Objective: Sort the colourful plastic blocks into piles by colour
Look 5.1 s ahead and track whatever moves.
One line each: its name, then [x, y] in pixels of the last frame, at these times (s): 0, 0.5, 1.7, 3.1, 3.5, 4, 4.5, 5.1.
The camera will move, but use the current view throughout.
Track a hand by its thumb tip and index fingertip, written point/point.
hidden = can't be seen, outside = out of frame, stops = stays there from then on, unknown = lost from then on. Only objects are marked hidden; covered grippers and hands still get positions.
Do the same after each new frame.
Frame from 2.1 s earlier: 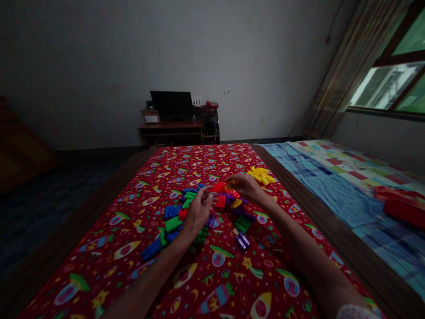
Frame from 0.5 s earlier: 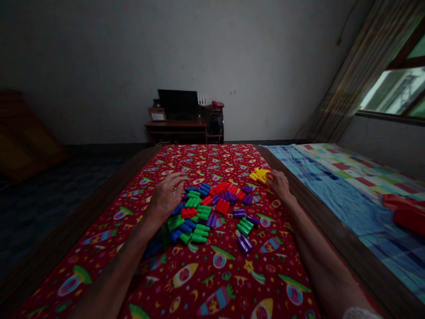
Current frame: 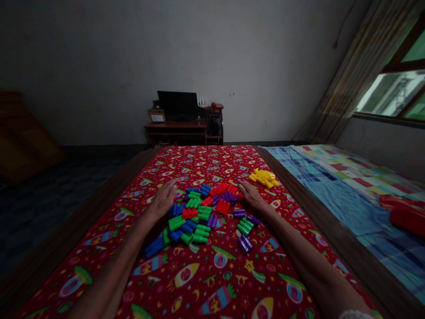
red block: hidden [217, 191] [229, 182] hidden hidden hidden hidden hidden
red block: hidden hidden [217, 206] [217, 196] [225, 182] hidden hidden hidden
red block: hidden hidden [204, 209] [209, 193] [218, 185] hidden hidden hidden
blue block: [154, 247] [154, 248] [146, 254] stops
left hand: [176, 186]/[179, 182] [172, 189]/[179, 185] [182, 197]/[189, 199] stops
right hand: [238, 185]/[234, 182] [222, 182]/[213, 181] [232, 180]/[232, 179] [215, 192]/[213, 192] [231, 179]/[229, 180] [215, 187]/[214, 186] [222, 179]/[227, 170] [208, 187]/[208, 178]

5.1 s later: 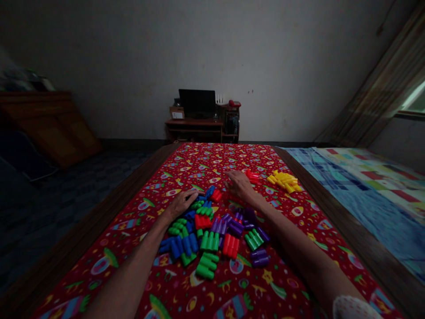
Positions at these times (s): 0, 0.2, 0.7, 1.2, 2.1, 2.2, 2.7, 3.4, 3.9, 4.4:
red block: [216, 196] [214, 196] [247, 179] hidden hidden hidden hidden hidden hidden hidden
red block: [203, 222] [203, 222] [203, 222] [203, 222] [250, 176] [253, 178] hidden hidden hidden hidden
red block: hidden hidden hidden hidden hidden hidden hidden hidden [226, 197] [248, 179]
right hand: [225, 185]/[225, 177] [214, 200]/[214, 194] [245, 181]/[242, 175] [217, 203]/[213, 200] [246, 173]/[248, 177] [251, 176]/[252, 178] [228, 208]/[225, 209] [216, 218]/[226, 210] [232, 200]/[235, 200] [246, 173]/[247, 178]

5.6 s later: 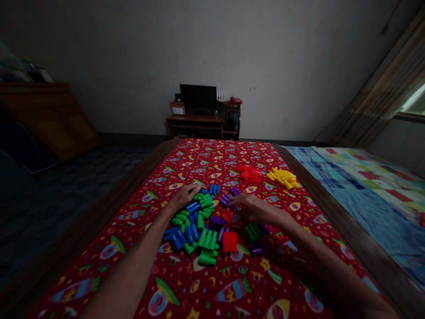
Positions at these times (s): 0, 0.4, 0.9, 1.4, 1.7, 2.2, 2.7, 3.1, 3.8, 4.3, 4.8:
red block: [227, 216] [224, 212] [229, 199] [234, 193] [240, 185] [245, 177] hidden hidden hidden hidden hidden
red block: [230, 242] [230, 242] [230, 242] [230, 242] [230, 242] [230, 242] [228, 246] [244, 179] [252, 175] hidden hidden
purple block: [257, 249] [257, 249] [257, 249] [257, 249] [257, 249] [257, 249] [257, 249] [257, 249] [257, 249] [243, 246] [244, 247]
green block: [252, 231] [252, 231] [252, 231] [252, 231] [252, 231] [252, 231] [252, 231] [252, 231] [252, 231] [235, 229] [236, 230]
blue block: [215, 190] [215, 190] [215, 190] [215, 190] [215, 190] [215, 190] [215, 190] [215, 190] [215, 190] [227, 195] [220, 197]
left hand: [203, 188]/[206, 192] [203, 188]/[205, 192] [202, 188]/[206, 191] [210, 186]/[214, 186] [226, 202]/[224, 198] [210, 188]/[211, 186] [188, 183]/[191, 183] [189, 185]/[192, 185] [189, 185]/[192, 185] [220, 192]/[225, 192] [206, 260]/[211, 223]
right hand: [242, 216]/[225, 210] [228, 215]/[225, 212] [227, 205]/[229, 206] [229, 197]/[231, 198] [241, 184]/[239, 192] [249, 172]/[249, 170] [228, 255]/[220, 242] [241, 187]/[234, 176] [251, 173]/[247, 169] [233, 205]/[233, 193] [227, 188]/[223, 195]

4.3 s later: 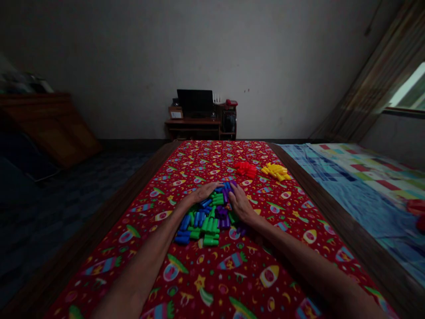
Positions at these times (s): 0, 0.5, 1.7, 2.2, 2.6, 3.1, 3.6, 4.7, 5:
purple block: hidden hidden [232, 194] [233, 194] [269, 185] [286, 192] hidden hidden hidden
purple block: hidden hidden [228, 200] [228, 200] [228, 200] [228, 198] [273, 187] hidden hidden
purple block: hidden hidden [222, 207] [222, 207] [222, 207] [222, 207] [222, 207] [272, 177] [287, 190]
green block: [233, 216] [243, 224] stops
blue block: [225, 187] [219, 190] [212, 186] stops
left hand: [218, 184]/[224, 186] [209, 241]/[212, 211] [193, 195]/[197, 191] stops
right hand: [231, 195]/[230, 186] [225, 181]/[222, 188] [284, 189]/[280, 185] [236, 200]/[230, 192] [269, 190]/[263, 187] [233, 201]/[228, 196] [274, 191]/[270, 189] [273, 182]/[269, 175] [289, 188]/[290, 190]

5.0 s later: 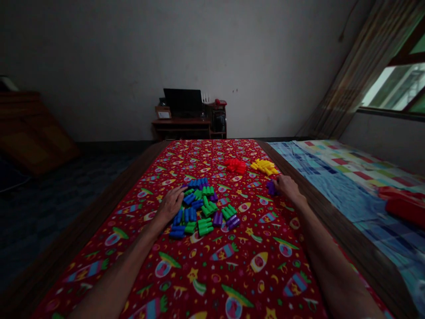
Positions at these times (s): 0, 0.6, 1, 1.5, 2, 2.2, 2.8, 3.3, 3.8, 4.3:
purple block: [233, 222] [230, 221] [250, 184] hidden hidden hidden hidden hidden hidden hidden
purple block: [218, 219] [218, 219] [218, 219] [218, 219] [216, 217] [244, 186] hidden hidden hidden hidden
purple block: [213, 198] [213, 198] [213, 198] [213, 198] [213, 198] [213, 198] [213, 198] [228, 187] [279, 180] hidden
green block: [208, 191] [208, 191] [208, 191] [208, 191] [208, 191] [208, 191] [208, 191] [219, 186] [220, 189] [220, 189]
right hand: [275, 181]/[277, 183] [229, 224]/[224, 222] [251, 189]/[249, 189] [265, 180]/[263, 182] [220, 221]/[217, 218] [244, 189]/[240, 187] [230, 193]/[227, 193] [229, 191]/[224, 190] [278, 179]/[275, 177] [260, 170]/[256, 171]

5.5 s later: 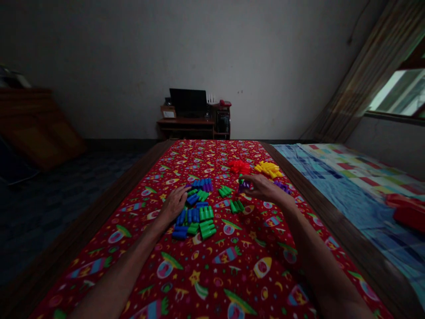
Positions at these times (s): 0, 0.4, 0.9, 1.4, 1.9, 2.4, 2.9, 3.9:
purple block: [244, 187] [226, 199] [229, 204] [285, 185] hidden hidden hidden hidden
purple block: hidden hidden hidden [186, 189] [186, 189] [186, 189] [205, 200] [282, 186]
left hand: [186, 193]/[191, 190] [192, 192]/[196, 184] [203, 203]/[205, 201] [177, 188]/[182, 186] [169, 190]/[175, 188] [169, 191]/[176, 189] [201, 193]/[203, 192] [191, 187]/[190, 183]
right hand: [246, 193]/[239, 184] [231, 205]/[222, 193] [238, 203]/[226, 197] [286, 180]/[284, 180] [230, 184]/[227, 186] [209, 189]/[210, 184] [210, 201]/[203, 199] [282, 171]/[276, 170]

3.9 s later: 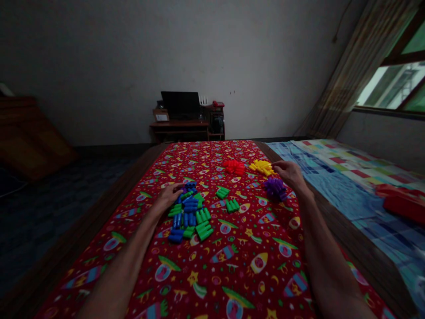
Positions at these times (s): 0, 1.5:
right hand: [274, 168]/[269, 167] [286, 183]/[282, 186]

